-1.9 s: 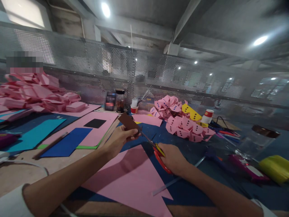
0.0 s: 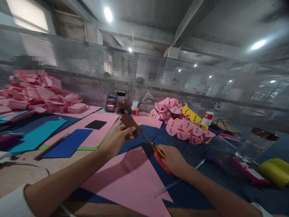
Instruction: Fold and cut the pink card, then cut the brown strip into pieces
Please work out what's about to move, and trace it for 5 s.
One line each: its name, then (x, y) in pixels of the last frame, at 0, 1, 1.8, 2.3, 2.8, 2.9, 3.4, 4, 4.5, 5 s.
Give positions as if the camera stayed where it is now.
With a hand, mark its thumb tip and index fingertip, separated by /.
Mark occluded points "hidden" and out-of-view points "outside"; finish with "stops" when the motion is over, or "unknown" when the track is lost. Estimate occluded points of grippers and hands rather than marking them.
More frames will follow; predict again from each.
brown card piece: (131, 124) (131, 124) (133, 126) (133, 127) stops

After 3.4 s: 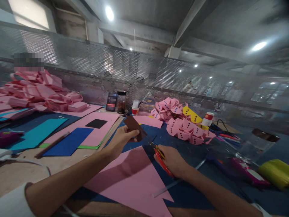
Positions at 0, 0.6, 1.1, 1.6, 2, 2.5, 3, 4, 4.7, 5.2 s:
brown card piece: (135, 127) (135, 128) (135, 128) (135, 128) (135, 128) (135, 128) (136, 129) (140, 132) stops

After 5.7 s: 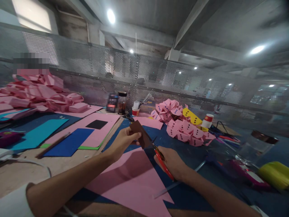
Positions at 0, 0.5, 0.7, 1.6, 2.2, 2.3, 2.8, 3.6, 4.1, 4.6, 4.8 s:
brown card piece: (141, 134) (141, 134) (141, 134) (141, 134) (142, 136) (142, 137) (144, 138) (144, 139) (144, 140) (144, 141) (145, 142)

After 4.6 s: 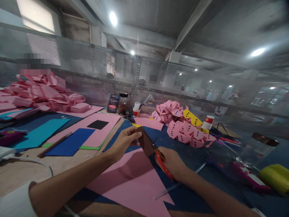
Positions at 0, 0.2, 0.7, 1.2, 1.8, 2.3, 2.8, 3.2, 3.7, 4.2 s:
red and yellow scissors: (157, 152) (157, 152) (157, 153) (158, 153) (158, 153) (161, 145) (162, 145) (161, 145) stops
brown card piece: (145, 141) (146, 142) (147, 144) (147, 144) (148, 144) (139, 138) (125, 134) (116, 132) stops
left hand: (143, 133)/(143, 135) (144, 134)/(144, 136) (144, 135)/(143, 137) (144, 135)/(143, 137) (144, 135)/(144, 138) (138, 128)/(137, 129) (131, 135)/(131, 130) (137, 147)/(140, 146) (136, 146)/(138, 146) (132, 147)/(134, 151)
right hand: (160, 156)/(161, 161) (159, 157)/(160, 160) (160, 157)/(161, 162) (160, 158)/(162, 162) (160, 158)/(162, 162) (161, 151)/(163, 155) (162, 149)/(164, 152) (161, 149)/(162, 152) stops

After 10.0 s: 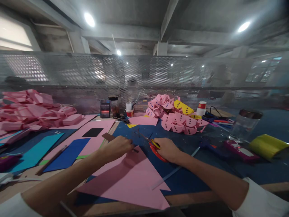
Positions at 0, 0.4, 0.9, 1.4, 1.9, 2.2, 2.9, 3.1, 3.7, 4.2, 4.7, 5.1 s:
narrow brown strip: (135, 150) (135, 149) (135, 150) (134, 150) (134, 149) (129, 136) (141, 140) (141, 135) (138, 135) (137, 135) (137, 134) (139, 136)
left hand: (128, 147)/(130, 150) (130, 146)/(128, 150) (125, 146)/(128, 149) (124, 147)/(128, 150) (123, 148)/(128, 149) (131, 134)/(132, 134) (144, 137)/(142, 140) (146, 142)/(144, 144) (145, 141)/(143, 145) (144, 141)/(142, 145) (143, 141)/(141, 144) (144, 142)/(143, 146)
right hand: (153, 147)/(155, 148) (154, 148)/(155, 148) (155, 148)/(156, 148) (154, 148)/(156, 149) (155, 148)/(156, 148) (154, 144)/(157, 147) (147, 145)/(149, 148) (147, 145)/(150, 148) (147, 144)/(150, 148) (149, 144)/(151, 148) (148, 144)/(151, 148) (146, 147)/(149, 150)

